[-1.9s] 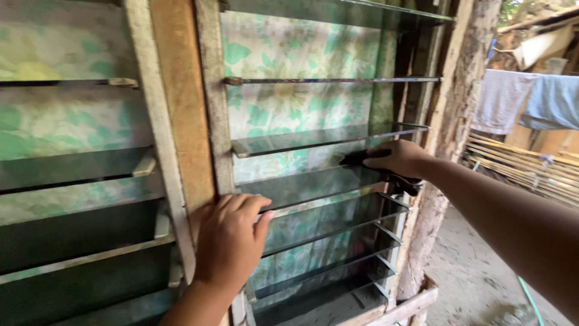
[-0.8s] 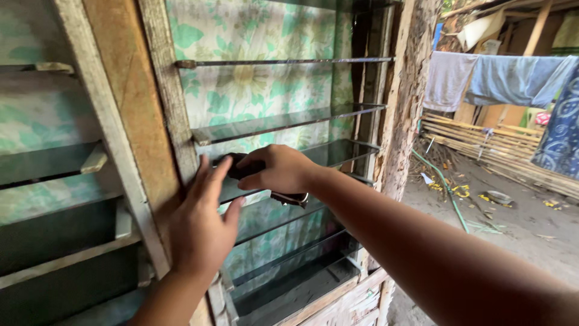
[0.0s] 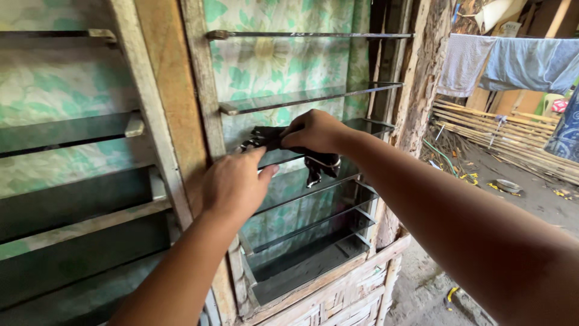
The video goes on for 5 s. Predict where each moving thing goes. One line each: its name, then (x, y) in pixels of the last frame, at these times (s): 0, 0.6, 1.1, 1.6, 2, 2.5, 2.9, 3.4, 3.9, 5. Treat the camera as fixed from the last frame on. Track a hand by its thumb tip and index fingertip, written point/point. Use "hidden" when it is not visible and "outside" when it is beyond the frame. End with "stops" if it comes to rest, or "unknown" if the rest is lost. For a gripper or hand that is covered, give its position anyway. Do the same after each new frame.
black cloth rag: (291, 146) (281, 173) (281, 177) (313, 138) (328, 133) (323, 130) (278, 153) (336, 128) (359, 126) (358, 127)
left hand: (275, 170)/(262, 150) (270, 177)/(250, 124) (266, 181)/(251, 138) (272, 170)/(254, 156) (271, 173)/(254, 156) (267, 172)/(257, 149) (269, 169)/(261, 162) (273, 163)/(269, 146) (276, 161)/(268, 150) (275, 163)/(270, 151)
right hand: (286, 146)/(287, 138) (252, 159)/(254, 150) (254, 168)/(260, 157) (306, 141)/(314, 136) (325, 131)/(331, 128) (317, 132)/(331, 130) (264, 157)/(265, 147) (323, 135)/(330, 133) (369, 144)/(358, 127) (373, 135)/(356, 126)

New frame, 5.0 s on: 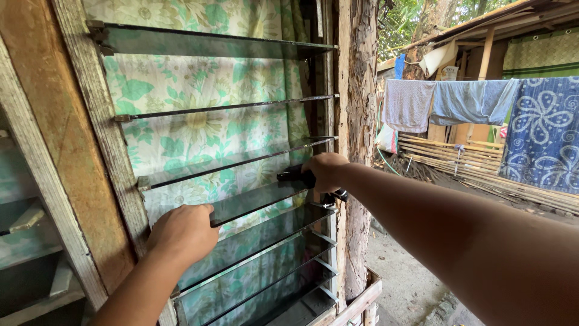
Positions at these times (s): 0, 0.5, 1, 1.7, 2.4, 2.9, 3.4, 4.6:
black cloth rag: (306, 178) (258, 198) (266, 193) (292, 141) (311, 144) (293, 143) (198, 172) (339, 141)
left hand: (214, 230)/(211, 216) (210, 230)/(210, 222) (227, 233)/(212, 209) (186, 181)/(184, 175) (156, 195)/(130, 192) (160, 193)/(131, 194) (158, 195)/(128, 202) (169, 188)/(146, 191)
right hand: (320, 184)/(304, 177) (275, 211)/(265, 203) (268, 201)/(262, 180) (293, 146)/(293, 130) (297, 135)/(296, 134) (266, 142)/(279, 142) (173, 172)/(172, 169) (326, 133)/(331, 131)

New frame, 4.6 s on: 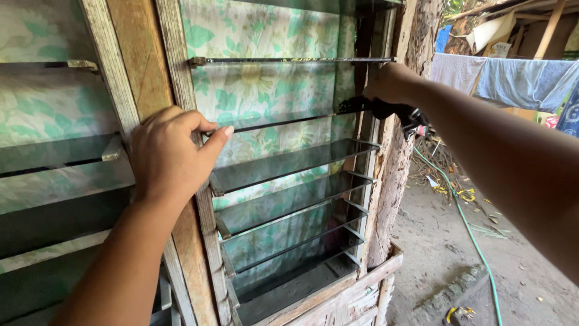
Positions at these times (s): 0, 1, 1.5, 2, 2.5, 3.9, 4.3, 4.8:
black cloth rag: (382, 109) (353, 56) (342, 64) (344, 56) (375, 62) (367, 57) (332, 55) (364, 52)
left hand: (229, 134)/(208, 134) (200, 32)/(249, 78) (157, 36)/(198, 71) (186, 21)/(222, 55) (246, 54)/(238, 46) (233, 33)/(212, 46) (230, 37)/(201, 49) (230, 36)/(210, 50)
right hand: (369, 99)/(375, 98) (356, 27)/(344, 28) (323, 48)/(309, 39) (338, 42)/(333, 20) (355, 50)/(346, 51) (348, 52)/(353, 29) (319, 50)/(317, 27) (338, 53)/(341, 41)

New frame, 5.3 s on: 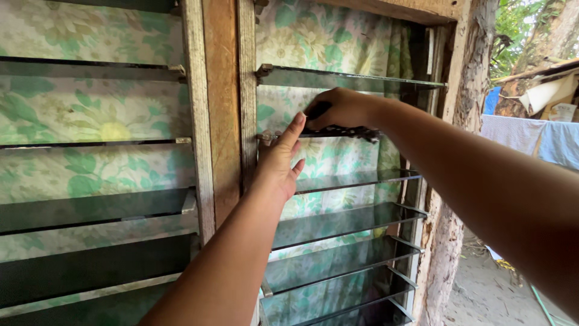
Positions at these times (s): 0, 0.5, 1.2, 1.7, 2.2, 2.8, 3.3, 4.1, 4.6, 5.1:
black cloth rag: (332, 129) (293, 126) (305, 128) (315, 134) (401, 137) (397, 129) (393, 127) (360, 120) (394, 169) (401, 173)
left hand: (301, 120)/(290, 125) (304, 124)/(274, 125) (301, 123)/(277, 124) (301, 125)/(284, 131) (299, 123)/(274, 133) (297, 123)/(277, 133) (298, 120)/(271, 132) (301, 123)/(282, 131) (303, 123)/(279, 133) (331, 188)/(307, 168)
right hand: (312, 129)/(309, 116) (280, 129)/(261, 123) (279, 123)/(266, 125) (283, 114)/(290, 121) (371, 126)/(375, 124) (379, 132)/(385, 123) (373, 129)/(380, 122) (355, 133)/(360, 110) (388, 177)/(402, 155) (389, 174)/(397, 156)

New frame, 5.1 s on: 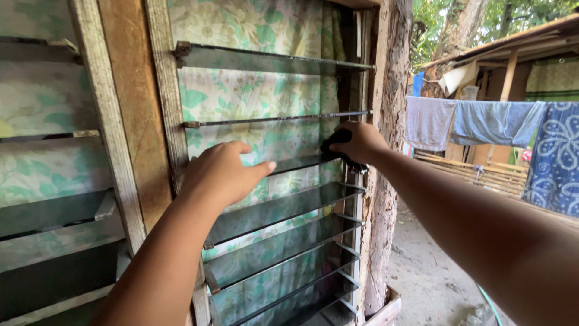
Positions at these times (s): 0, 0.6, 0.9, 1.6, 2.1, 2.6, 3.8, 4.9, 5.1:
black cloth rag: (342, 147) (343, 141) (344, 142) (330, 139) (307, 141) (254, 158) (229, 171) (323, 140) (323, 143)
left hand: (272, 168)/(245, 150) (229, 186)/(217, 172) (230, 187)/(217, 180) (216, 183)/(203, 174) (217, 183)/(195, 184) (215, 187)/(196, 189) (212, 184)/(194, 190) (211, 183)/(209, 181) (211, 185)/(210, 180)
right hand: (331, 149)/(337, 130) (335, 147)/(340, 128) (337, 149)/(343, 131) (326, 149)/(327, 133) (301, 154)/(302, 138) (263, 195)/(244, 140) (201, 169)/(199, 164) (314, 150)/(316, 140) (317, 149)/(314, 140)

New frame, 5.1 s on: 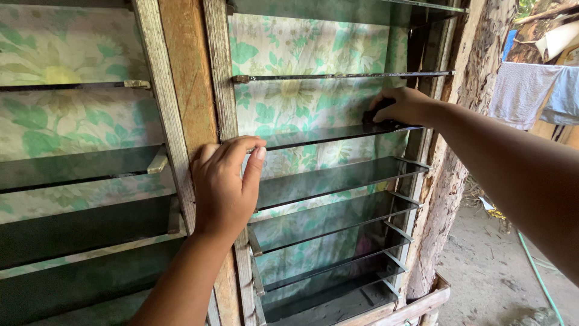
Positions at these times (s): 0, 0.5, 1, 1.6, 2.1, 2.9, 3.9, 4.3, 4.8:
black cloth rag: (384, 113) (372, 113) (346, 122) (382, 186) (390, 170) (389, 169) (338, 168) (281, 182) (287, 193)
left hand: (263, 149)/(261, 144) (263, 150)/(263, 140) (265, 150)/(264, 141) (273, 214)/(264, 193) (262, 203)/(255, 195) (269, 207)/(258, 201) (271, 207)/(262, 203) (248, 206)/(256, 211) (244, 193)/(263, 200)
right hand: (375, 120)/(372, 109) (363, 120)/(363, 100) (338, 131)/(331, 107) (380, 172)/(378, 152) (379, 170)/(381, 158) (385, 163)/(380, 156) (336, 168)/(330, 164) (275, 187)/(268, 183) (271, 191)/(265, 188)

